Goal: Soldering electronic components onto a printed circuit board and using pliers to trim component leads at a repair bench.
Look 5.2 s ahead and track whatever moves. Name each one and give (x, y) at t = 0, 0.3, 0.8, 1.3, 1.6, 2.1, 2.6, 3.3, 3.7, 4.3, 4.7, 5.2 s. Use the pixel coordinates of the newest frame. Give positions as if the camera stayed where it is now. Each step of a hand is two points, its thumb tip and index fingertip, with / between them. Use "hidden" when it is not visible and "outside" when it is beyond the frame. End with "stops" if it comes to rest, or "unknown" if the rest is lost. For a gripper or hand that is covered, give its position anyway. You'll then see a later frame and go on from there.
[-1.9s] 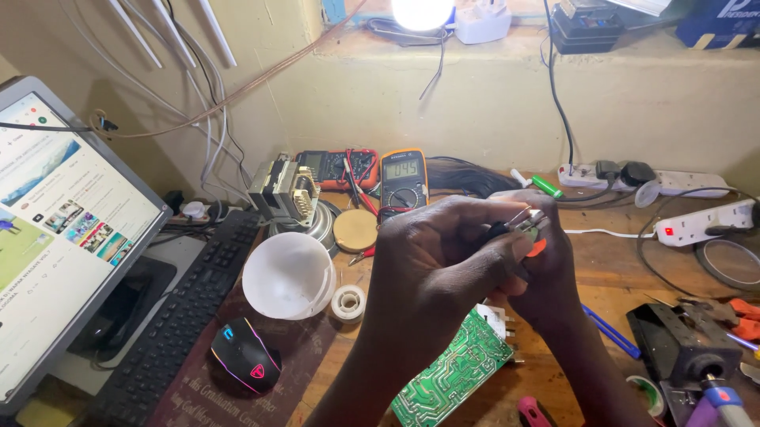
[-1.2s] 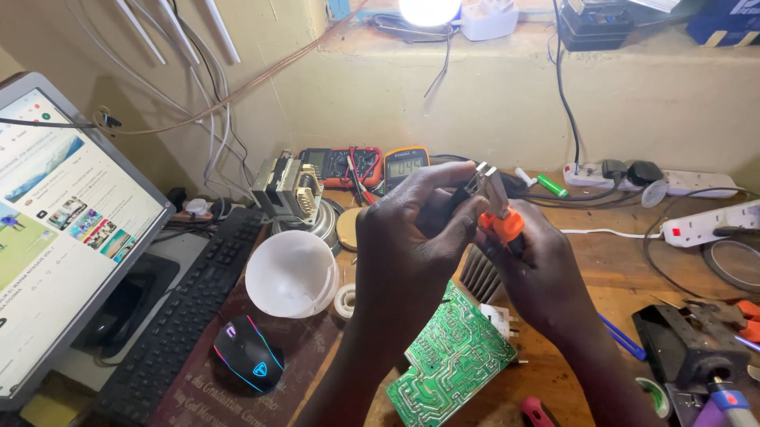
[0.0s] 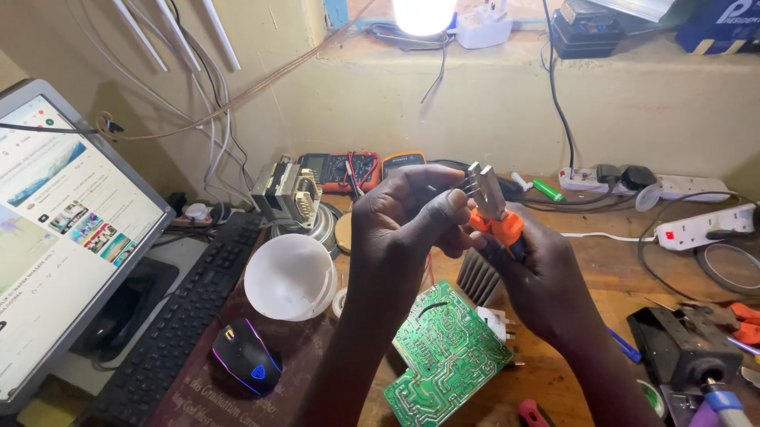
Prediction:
orange-handled pliers: (495, 218) (499, 221) (497, 222) (599, 220) (606, 237) (614, 239) (507, 222) (501, 228) (498, 228) (502, 239) (501, 230) (500, 233)
black three-legged transistor: (458, 190) (461, 189) (455, 198) (501, 238) (502, 236) (503, 239) (469, 188) (464, 195) (457, 195) (463, 204) (453, 191) (476, 175)
left hand: (461, 196)/(460, 181) (464, 200)/(467, 182) (451, 200)/(448, 197) (499, 236)/(502, 239) (497, 234)/(502, 239) (496, 239)/(505, 244) (476, 199)/(471, 181) (473, 204)/(474, 185) (472, 199)/(470, 182) (479, 211)/(477, 197) (468, 198)/(469, 179) (461, 193)/(484, 177)
right hand: (475, 237)/(470, 226) (482, 235)/(485, 217) (477, 238)/(478, 215) (526, 234)/(528, 219) (523, 233)/(548, 218) (521, 232)/(550, 224) (484, 241)/(491, 219) (478, 242)/(485, 237) (474, 243)/(482, 241) (477, 254)/(476, 250) (476, 240)/(476, 212) (478, 250)/(466, 230)

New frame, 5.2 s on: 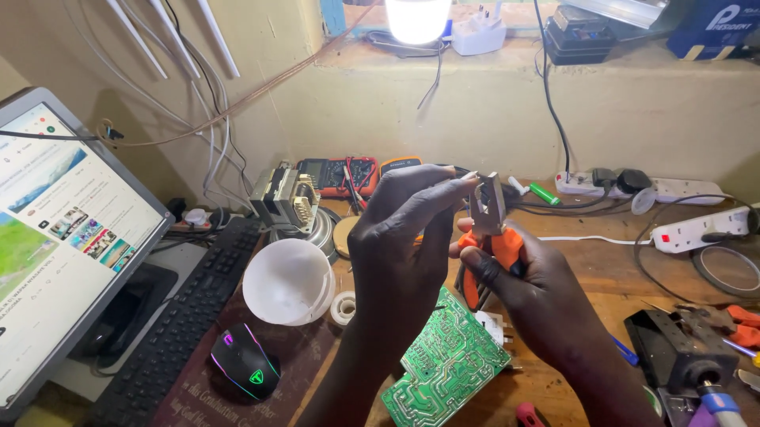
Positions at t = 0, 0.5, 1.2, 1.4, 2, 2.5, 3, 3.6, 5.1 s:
orange-handled pliers: (490, 236) (499, 238) (499, 239) (498, 238) (485, 248) (535, 222) (588, 240) (583, 257) (612, 261)
black three-legged transistor: (463, 179) (466, 186) (450, 192) (448, 193) (443, 197) (451, 200) (487, 228) (483, 225) (494, 232)
left hand: (449, 197)/(471, 182) (446, 205)/(482, 197) (462, 197)/(463, 201) (460, 199)/(458, 200) (455, 203)/(459, 214) (459, 206)/(463, 207) (512, 244)/(519, 228) (508, 228)/(507, 253) (516, 236)/(524, 255)
right hand: (469, 253)/(458, 234) (472, 253)/(468, 243) (469, 251)/(478, 255) (470, 250)/(480, 254) (454, 251)/(472, 253) (499, 235)/(503, 202) (535, 237)/(525, 239) (529, 245)/(532, 241) (533, 244)/(558, 258)

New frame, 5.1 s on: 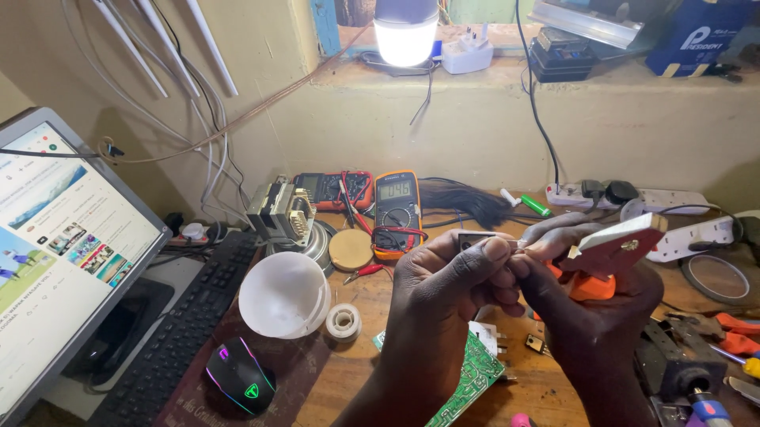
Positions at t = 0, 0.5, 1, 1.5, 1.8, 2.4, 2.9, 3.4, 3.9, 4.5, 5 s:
orange-handled pliers: (590, 268) (589, 263) (584, 268) (511, 259) (502, 268) (502, 270) (498, 279) (540, 240) (545, 255) (532, 283) (550, 297)
black three-legged transistor: (479, 242) (468, 236) (474, 238) (472, 211) (458, 229) (457, 245) (455, 244) (422, 214) (430, 223) (436, 270) (443, 319)
left hand: (498, 245)/(507, 263) (482, 238)/(498, 247) (493, 243)/(502, 267) (469, 224)/(470, 212) (459, 228)/(466, 224) (462, 240)/(470, 232) (463, 238)/(470, 235) (444, 217)/(453, 209) (448, 227)/(468, 222) (446, 274)/(461, 253) (448, 313)/(459, 300)
right hand: (517, 252)/(540, 266) (523, 250)/(535, 246) (512, 248)/(533, 263) (480, 270)/(472, 246) (475, 279)/(474, 258) (476, 280)/(473, 260) (469, 289)/(477, 280) (500, 247)/(512, 228) (534, 267)/(544, 258) (526, 294)/(545, 276) (588, 354)/(597, 338)

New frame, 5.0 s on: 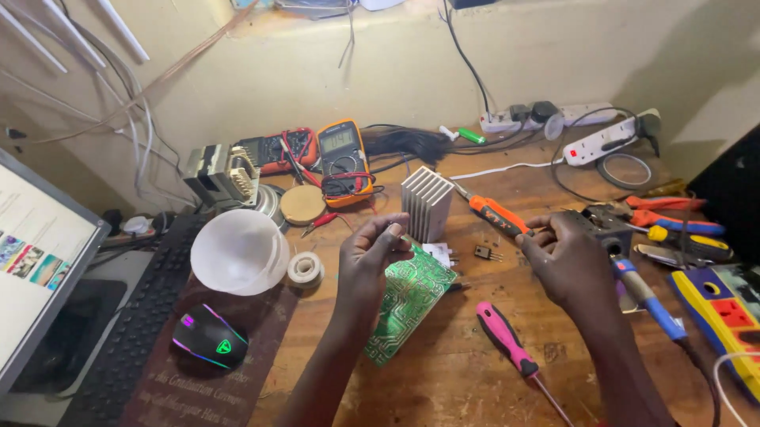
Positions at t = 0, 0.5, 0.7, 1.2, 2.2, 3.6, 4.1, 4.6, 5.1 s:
black three-legged transistor: (393, 236) (459, 252) (460, 251) (421, 244) (368, 227) (372, 226) stops
blue and grey soldering iron: (640, 292) (643, 296) (666, 287) (704, 300) (497, 259) (499, 265) (494, 268) (499, 263) (505, 261)
left hand: (396, 228)/(406, 217) (461, 259)/(466, 243) (460, 258)/(459, 256) (422, 251)/(422, 247) (367, 226)/(373, 228) (369, 227)/(376, 227) (370, 228)/(375, 226) (372, 227)/(380, 224) (370, 227)/(382, 223)
right hand: (524, 243)/(531, 230) (628, 281)/(621, 282) (674, 278)/(665, 262) (724, 284)/(711, 291) (481, 251)/(488, 248) (477, 255)/(488, 252) (473, 261)/(484, 258) (482, 254)/(489, 252) (491, 250)/(495, 252)

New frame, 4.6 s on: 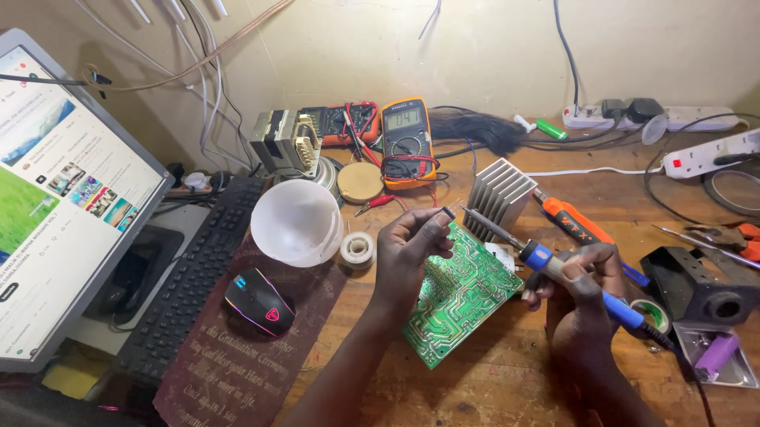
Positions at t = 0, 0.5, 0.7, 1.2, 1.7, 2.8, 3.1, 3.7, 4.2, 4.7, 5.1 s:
black three-legged transistor: (446, 215) (447, 215) (449, 216) (450, 217) (441, 221) (453, 229) stops
blue and grey soldering iron: (570, 276) (577, 276) (578, 276) (589, 271) (583, 271) (586, 273) (583, 272) (580, 272) (579, 274) stops
pink and black screwdriver: (565, 363) (565, 363) (565, 363) (565, 363) (551, 368) (479, 397) (453, 411) hidden hidden hidden hidden
left hand: (443, 219)/(450, 216) (441, 218)/(452, 215) (443, 219)/(452, 224) (443, 221)/(452, 213) (451, 223)/(451, 210) (449, 228)/(459, 228) stops
right hand: (569, 268)/(576, 267) (582, 266)/(584, 268) (587, 266)/(584, 270) (596, 260)/(590, 264) (590, 259)/(586, 270) (590, 263)/(590, 266) (585, 264)/(589, 265) (582, 264)/(588, 263) (580, 263)/(585, 264) (578, 266)/(586, 264) (579, 271)/(588, 270)

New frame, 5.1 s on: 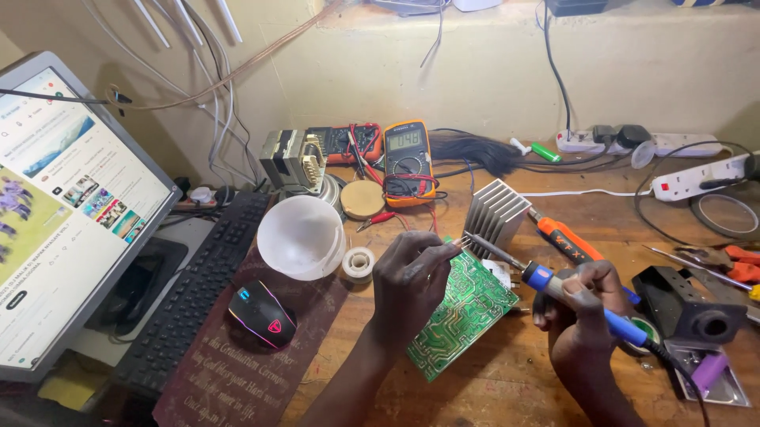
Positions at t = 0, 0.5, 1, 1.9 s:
black three-legged transistor: (455, 246) (454, 246) (478, 260) (467, 260)
blue and grey soldering iron: (568, 294) (603, 290) outside (739, 377)
left hand: (447, 246)/(458, 246) (442, 247)/(455, 249) (478, 266)/(485, 261) (474, 265)/(471, 263)
right hand: (568, 287)/(577, 287) (609, 282)/(614, 282) outside (753, 372)/(721, 377)

